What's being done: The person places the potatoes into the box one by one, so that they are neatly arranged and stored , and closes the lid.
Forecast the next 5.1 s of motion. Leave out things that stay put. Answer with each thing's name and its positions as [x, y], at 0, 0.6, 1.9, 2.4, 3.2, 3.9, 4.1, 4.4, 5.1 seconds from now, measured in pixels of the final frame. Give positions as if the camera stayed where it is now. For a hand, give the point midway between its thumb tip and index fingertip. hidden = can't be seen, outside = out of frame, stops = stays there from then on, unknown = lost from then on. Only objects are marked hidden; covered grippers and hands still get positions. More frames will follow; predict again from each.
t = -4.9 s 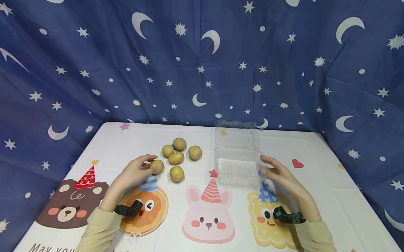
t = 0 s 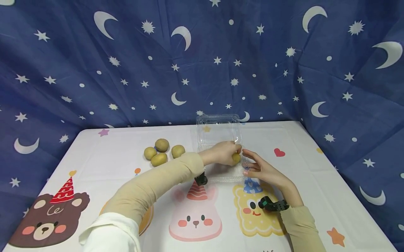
round yellow potato: [158, 175] [158, 175] [158, 175] [158, 175] [159, 174] [159, 174] [159, 174] [160, 173] [174, 166]
left hand: [237, 157] [232, 157] [198, 152] [168, 161] [160, 172] [159, 173] [159, 173] [160, 173] [176, 166]

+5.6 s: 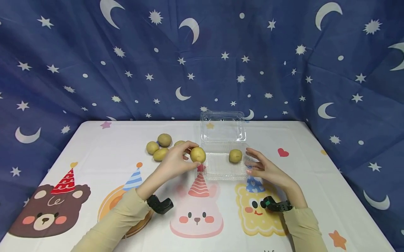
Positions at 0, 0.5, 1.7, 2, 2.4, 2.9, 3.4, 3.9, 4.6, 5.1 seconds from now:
round yellow potato: [198, 155] [213, 149] [225, 157] stops
left hand: [198, 155] [215, 150] [226, 157] [224, 156] [223, 155] [221, 151] [209, 146] [183, 141] [152, 137] [150, 142]

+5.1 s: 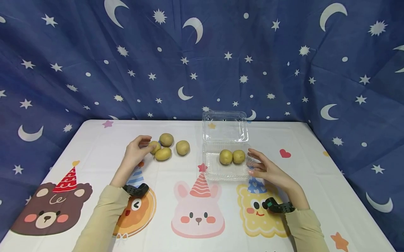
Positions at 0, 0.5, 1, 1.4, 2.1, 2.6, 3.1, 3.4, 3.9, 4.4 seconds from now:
small round yellow potato: [155, 147] [154, 147] [154, 147] [154, 147] [151, 144] [156, 142] [164, 143] [173, 144] [188, 144] [202, 143]
left hand: [152, 142] [154, 144] [154, 144] [154, 144] [151, 140] [156, 139] [165, 140] [174, 142] [189, 141] [204, 141]

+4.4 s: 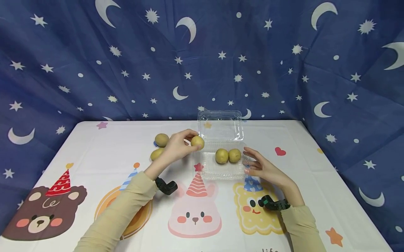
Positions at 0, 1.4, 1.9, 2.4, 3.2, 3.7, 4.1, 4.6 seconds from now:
small round yellow potato: [198, 143] [209, 154] stops
left hand: [199, 141] [211, 154] [210, 152] [208, 150] [185, 148] [165, 145] [158, 146] [159, 151]

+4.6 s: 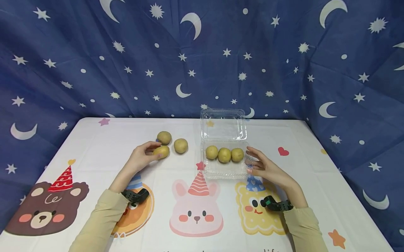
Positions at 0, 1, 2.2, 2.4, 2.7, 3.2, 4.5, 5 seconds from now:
oval yellow potato: [162, 152] [161, 152] [177, 149] [184, 150] [195, 150] [216, 154] [240, 164] [240, 168]
left hand: [161, 149] [162, 151] [178, 148] [186, 148] [196, 150] [217, 154] [242, 164] [240, 164]

